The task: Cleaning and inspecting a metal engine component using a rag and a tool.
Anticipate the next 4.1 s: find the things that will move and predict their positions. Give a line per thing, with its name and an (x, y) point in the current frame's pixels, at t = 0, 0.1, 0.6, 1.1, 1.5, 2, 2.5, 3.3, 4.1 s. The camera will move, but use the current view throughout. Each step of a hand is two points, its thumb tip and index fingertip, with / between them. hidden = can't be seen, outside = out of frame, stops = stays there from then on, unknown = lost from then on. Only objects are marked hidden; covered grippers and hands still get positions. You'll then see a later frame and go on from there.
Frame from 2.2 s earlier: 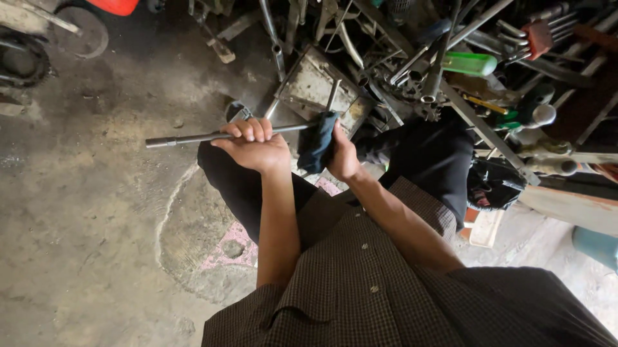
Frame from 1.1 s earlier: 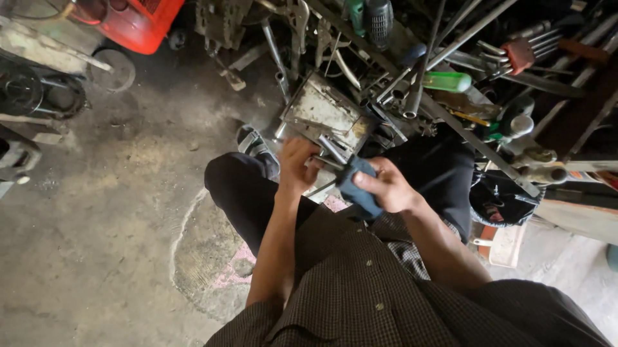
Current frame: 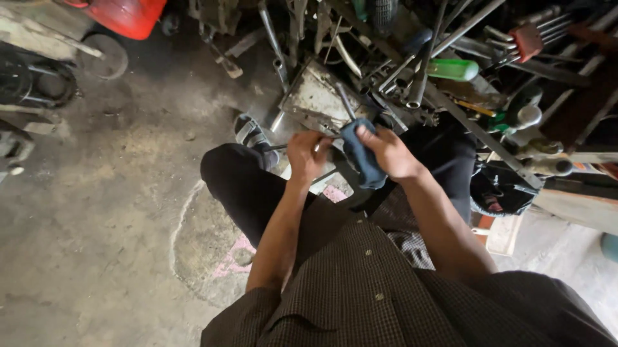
metal T-handle socket wrench: (314, 142) (312, 139) (307, 135) (313, 138) (308, 134) (310, 137) (305, 140) (314, 157) (320, 177)
dark blue rag: (362, 154) (360, 162) (356, 170) (356, 161) (367, 157) (340, 154) (356, 118) (330, 137) (339, 161)
left hand: (330, 140)/(327, 141) (325, 138)/(322, 141) (319, 133)/(318, 135) (308, 134)/(313, 144) (296, 130)/(309, 142) (298, 134)/(312, 152) (302, 136)/(311, 148) (316, 155)/(315, 149) (316, 181)/(319, 199)
right hand: (356, 131)/(352, 143) (360, 126)/(349, 148) (360, 149)/(347, 158) (366, 147)/(354, 161) (390, 134)/(368, 143) (338, 151)/(335, 146) (376, 116)/(366, 94) (329, 146)/(322, 143) (339, 176)/(329, 168)

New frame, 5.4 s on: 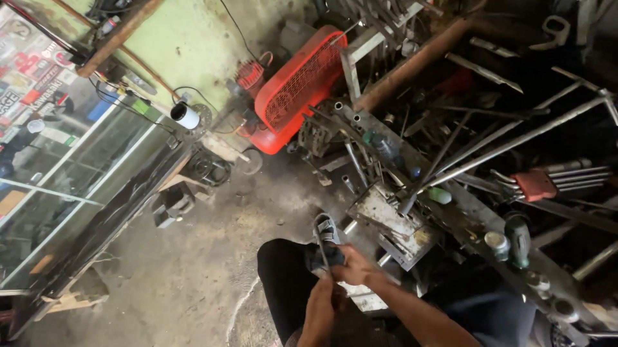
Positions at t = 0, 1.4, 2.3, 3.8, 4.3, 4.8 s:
metal T-handle socket wrench: (326, 265) (324, 245) (305, 256) (282, 223) (279, 218) (283, 215)
dark blue rag: (324, 256) (335, 256) (333, 255) (362, 257) (367, 247) (354, 259)
left hand: (323, 277)/(333, 288) (328, 237)/(323, 242) (250, 235)/(274, 239) (267, 221)/(281, 228) (271, 219)/(286, 230) (276, 220)/(297, 228)
right hand: (331, 272)/(324, 261) (335, 272)/(336, 257) (335, 270)/(337, 256) (354, 253)/(351, 249) (397, 237)/(367, 225) (379, 247)/(354, 245)

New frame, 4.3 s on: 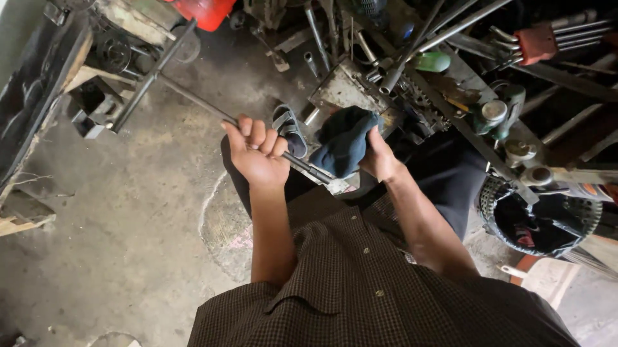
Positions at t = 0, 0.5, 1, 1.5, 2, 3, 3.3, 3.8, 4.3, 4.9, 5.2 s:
metal T-handle socket wrench: (232, 120) (237, 116) (253, 112) (240, 125) (236, 119) (193, 128) (229, 119) (251, 108) (255, 107) stops
dark blue rag: (344, 141) (330, 156) (331, 180) (331, 194) (313, 171) (348, 168) (325, 176) (320, 192) (363, 157) (332, 152) (324, 163)
left hand: (222, 123)/(245, 135) (230, 123)/(260, 130) (240, 117)/(276, 124) (232, 134)/(253, 149) (226, 130)/(253, 119) (189, 137)/(216, 132) (220, 127)/(240, 124) (247, 114)/(263, 118) (247, 113)/(270, 116) (258, 115)/(280, 118) (260, 118)/(280, 121)
right hand: (379, 124)/(340, 116) (359, 139)/(326, 140) (329, 165)/(318, 164) (332, 178)/(317, 185) (314, 169)/(313, 164) (351, 163)/(351, 157) (327, 179)/(326, 154) (325, 197)/(312, 177) (359, 131)/(338, 135) (325, 152)/(332, 149) (340, 154)/(333, 163)

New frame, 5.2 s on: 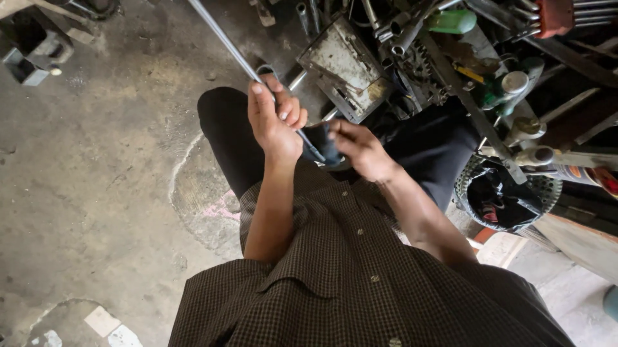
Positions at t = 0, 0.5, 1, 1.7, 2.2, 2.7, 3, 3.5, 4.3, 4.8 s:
metal T-handle socket wrench: (251, 73) (272, 68) (254, 88) (250, 109) (255, 102) (237, 106) (198, 116) (220, 117) (190, 127) (200, 136)
dark blue rag: (323, 145) (331, 166) (329, 169) (342, 170) (326, 147) (329, 134) (347, 135) (322, 137) (394, 212) (310, 210)
left hand: (254, 88)/(277, 92) (260, 85)/(297, 87) (248, 91)/(279, 114) (230, 96)/(259, 114) (216, 99)/(254, 109) (217, 108)/(255, 114) (177, 124)/(216, 124) (201, 121)/(234, 123) (162, 127)/(200, 131) (163, 136)/(200, 139)
right hand: (343, 136)/(332, 145) (335, 164)/(327, 157) (331, 163)/(321, 151) (340, 163)/(330, 146) (328, 153)/(326, 131) (324, 151)/(327, 125) (350, 141)/(345, 136) (343, 124)/(328, 130) (351, 169)/(366, 157) (377, 160)/(385, 147)

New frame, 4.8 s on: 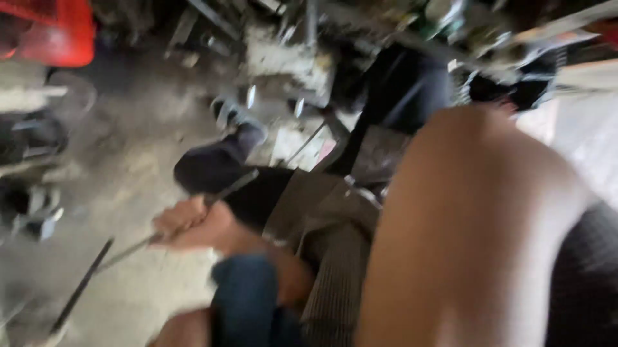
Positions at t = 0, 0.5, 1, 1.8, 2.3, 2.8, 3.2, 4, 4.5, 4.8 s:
metal T-handle socket wrench: (169, 231) (164, 222) (154, 209) (165, 184) (170, 203) (164, 212) (167, 202) (190, 171) (220, 213) (226, 192)
dark blue rag: (246, 294) (266, 183) (253, 199) (295, 182) (260, 191) (293, 162) (279, 202) (254, 143) (220, 156) (221, 171)
left hand: (138, 251)/(169, 236) (140, 235)/(177, 227) (147, 221)/(189, 206) (146, 201)/(176, 210) (155, 210)/(177, 192) (140, 228)/(161, 218) (148, 207)/(174, 208) (177, 181)/(210, 188) (231, 206)/(240, 222) (236, 188)/(241, 192)
right hand: (283, 212)/(296, 183) (261, 194)/(251, 169) (263, 194)/(249, 202) (288, 168)/(279, 164) (260, 193)/(259, 174) (307, 153)/(290, 145) (288, 209)/(284, 199) (270, 139)/(264, 117) (218, 143)/(224, 136) (220, 154)/(212, 142)

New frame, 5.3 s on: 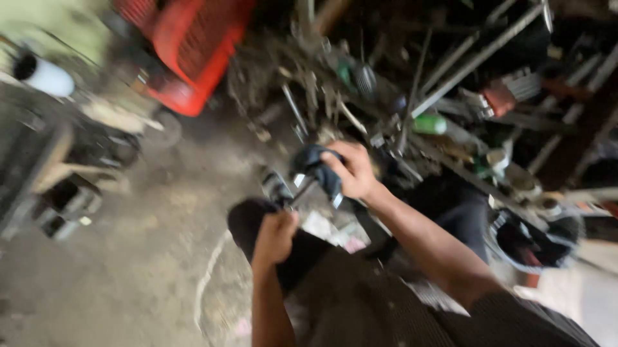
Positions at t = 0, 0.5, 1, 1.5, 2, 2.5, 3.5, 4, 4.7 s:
metal T-handle socket wrench: (301, 195) (308, 199) (314, 206) (332, 184) (336, 173) (326, 209) (301, 201) (317, 198) (317, 181)
dark blue rag: (319, 169) (338, 183) (332, 190) (373, 174) (393, 191) (354, 190) (389, 166) (363, 180) (333, 194)
left hand: (294, 217)/(289, 230) (309, 203)/(309, 209) (305, 201)/(310, 210) (319, 192)/(311, 204) (322, 192)/(320, 210) (327, 199)/(321, 209) (302, 210)/(312, 221) (313, 206)/(315, 222) (310, 198)/(320, 211)
right hand: (324, 156)/(323, 157) (337, 171)/(335, 167) (322, 212)/(333, 175) (370, 178)/(380, 157) (409, 192)/(399, 179) (353, 190)/(363, 182) (390, 160)/(393, 161) (371, 167)/(368, 164) (340, 180)/(327, 181)

